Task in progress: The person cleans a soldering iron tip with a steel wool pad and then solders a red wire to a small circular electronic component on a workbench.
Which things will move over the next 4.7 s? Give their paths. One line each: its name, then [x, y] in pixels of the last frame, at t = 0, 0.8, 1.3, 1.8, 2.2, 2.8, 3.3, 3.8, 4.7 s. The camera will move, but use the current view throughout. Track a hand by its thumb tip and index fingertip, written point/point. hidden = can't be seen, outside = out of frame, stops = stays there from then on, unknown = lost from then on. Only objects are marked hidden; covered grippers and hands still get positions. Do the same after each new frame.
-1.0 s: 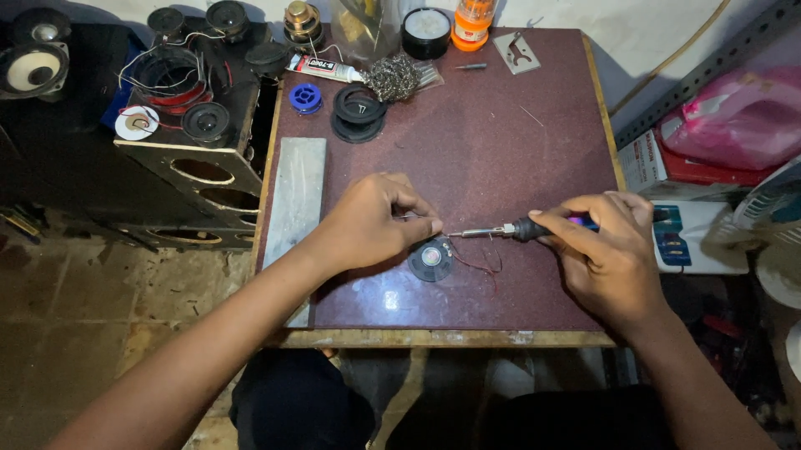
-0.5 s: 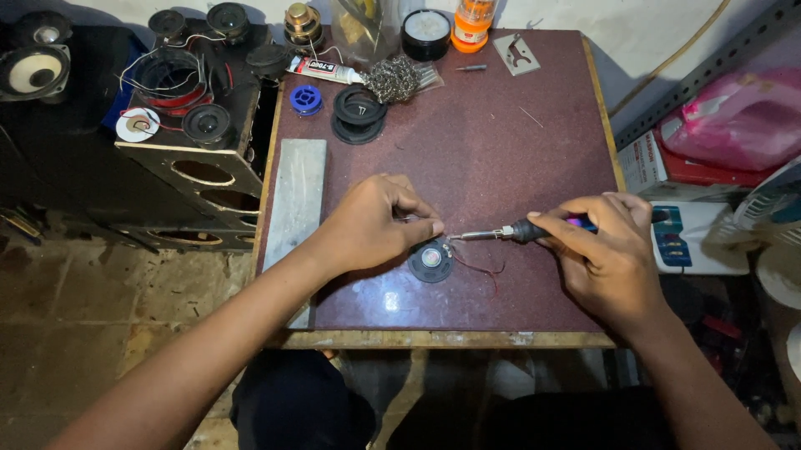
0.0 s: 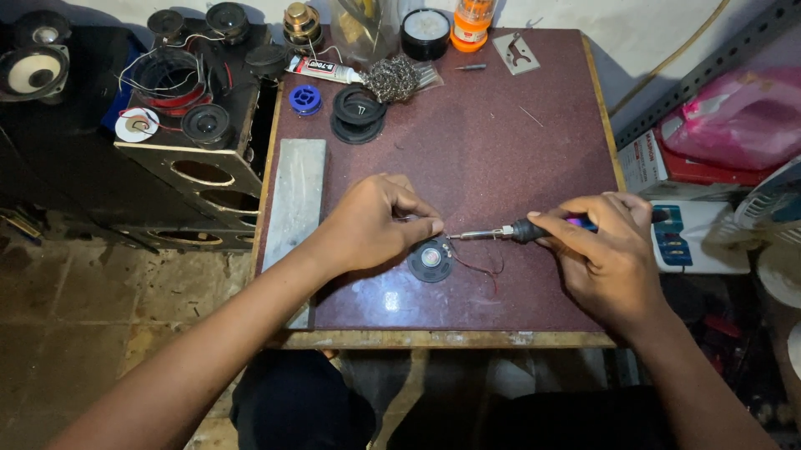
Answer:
right hand: [543, 229]/[530, 221] [546, 227]/[536, 220] [546, 227]/[535, 220] [548, 226]/[539, 216] [547, 227]/[539, 217] [546, 226]/[536, 219] [547, 228]/[534, 220] [545, 229]/[533, 221] [557, 224]/[547, 209]

